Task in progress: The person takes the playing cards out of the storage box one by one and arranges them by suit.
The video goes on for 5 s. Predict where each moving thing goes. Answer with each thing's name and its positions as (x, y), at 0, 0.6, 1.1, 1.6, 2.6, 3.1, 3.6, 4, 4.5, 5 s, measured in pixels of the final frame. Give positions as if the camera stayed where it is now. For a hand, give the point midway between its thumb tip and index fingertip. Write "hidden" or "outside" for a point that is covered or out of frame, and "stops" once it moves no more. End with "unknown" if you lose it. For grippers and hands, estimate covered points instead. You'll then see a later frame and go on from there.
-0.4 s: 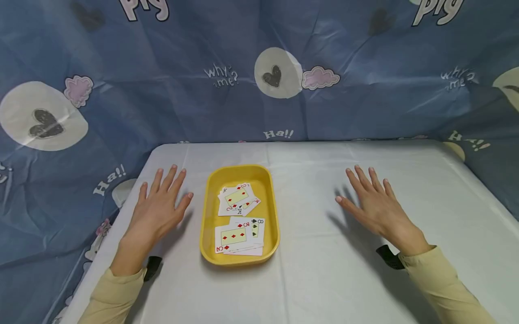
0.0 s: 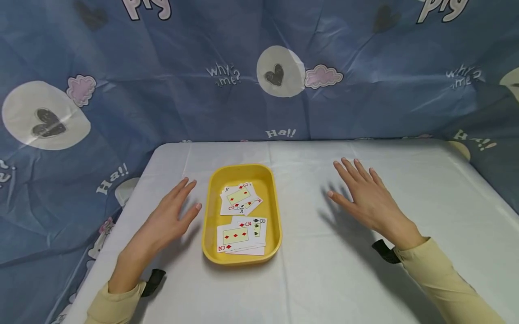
three of diamonds card: (235, 236) (235, 236) (235, 236) (235, 236) (235, 237) (237, 241) (233, 236) (234, 230) (235, 223) (250, 198)
left hand: (193, 194) (205, 210) stops
right hand: (327, 178) (302, 178) (267, 185) (234, 204) (224, 233) (227, 239) (224, 235) (225, 224) (230, 212) (248, 189)

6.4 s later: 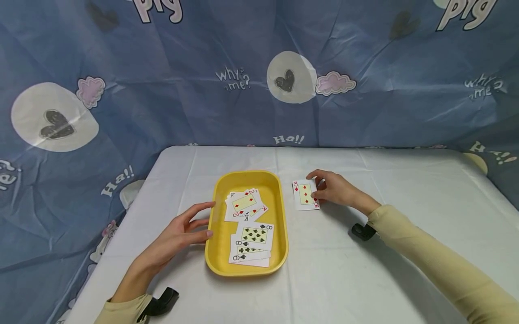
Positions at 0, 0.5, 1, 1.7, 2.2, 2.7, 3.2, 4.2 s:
eight of spades card: (255, 235) (255, 235) (255, 235) (255, 235) (254, 235) (254, 240) (247, 248) (247, 230)
right hand: (304, 188) (305, 187) (288, 183) (236, 219) (235, 230) (235, 237) (231, 242) (236, 217)

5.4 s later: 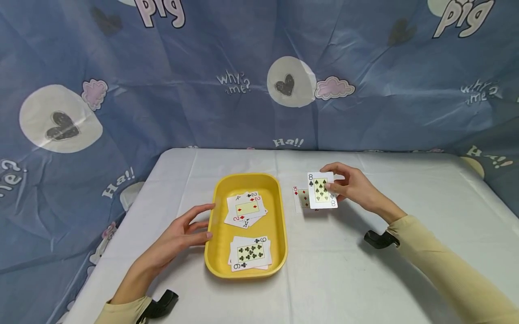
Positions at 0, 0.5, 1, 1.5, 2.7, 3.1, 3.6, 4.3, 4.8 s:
eight of spades card: (322, 190) (334, 196) stops
nine of clubs card: (251, 253) (251, 253) (251, 253) (251, 253) (251, 253) (250, 256) (244, 261) (240, 257) (240, 257)
right hand: (316, 180) (329, 187) (329, 190) (318, 183) (237, 234) (234, 246) (233, 253) (230, 249) (226, 245)

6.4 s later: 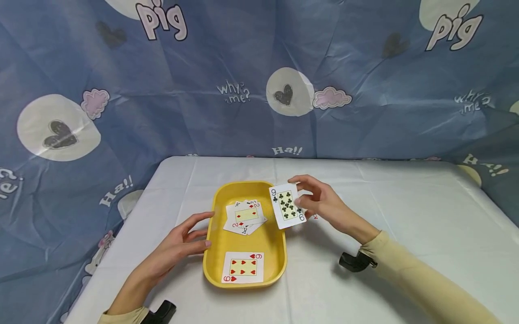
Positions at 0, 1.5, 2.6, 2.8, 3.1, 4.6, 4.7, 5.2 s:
nine of clubs card: (287, 205) (366, 206) stops
six of hearts card: (243, 267) (243, 267) (243, 267) (243, 267) (243, 267) (241, 270) (241, 271) (233, 260)
right hand: (286, 192) (364, 198) (327, 194) (307, 200) (281, 210) (229, 263) (229, 263) (227, 251)

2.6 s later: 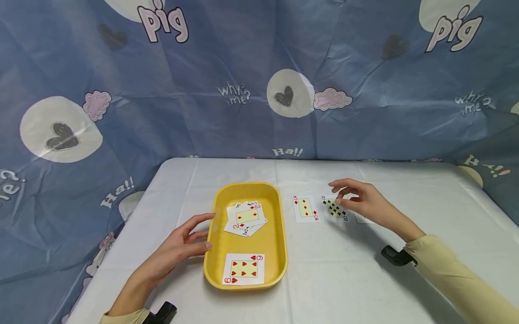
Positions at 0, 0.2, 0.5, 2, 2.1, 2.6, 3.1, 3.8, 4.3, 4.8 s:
six of hearts card: (243, 269) (243, 269) (243, 269) (243, 272) (242, 272) (235, 261) (233, 247) (259, 220) (298, 204) (340, 197)
right hand: (328, 194) (308, 201) (282, 211) (230, 264) (230, 264) (228, 252) (228, 233) (257, 207) (297, 193) (339, 185)

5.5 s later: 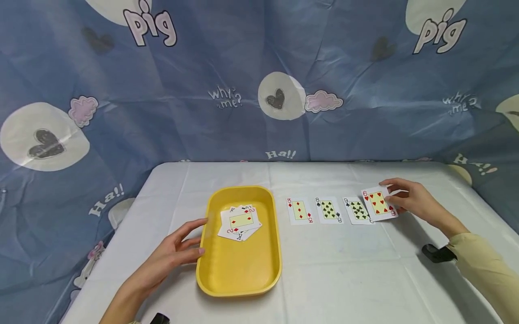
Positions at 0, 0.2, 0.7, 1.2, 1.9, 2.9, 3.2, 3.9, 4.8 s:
six of hearts card: (379, 203) (385, 206) (389, 210) stops
two of diamonds card: (241, 220) (241, 220) (241, 220) (241, 220) (241, 220) (241, 220) (238, 222) (236, 229) (230, 222)
right hand: (376, 192) (381, 196) (383, 197) (344, 191) (266, 210) (227, 214) (226, 223) (222, 233) (217, 220)

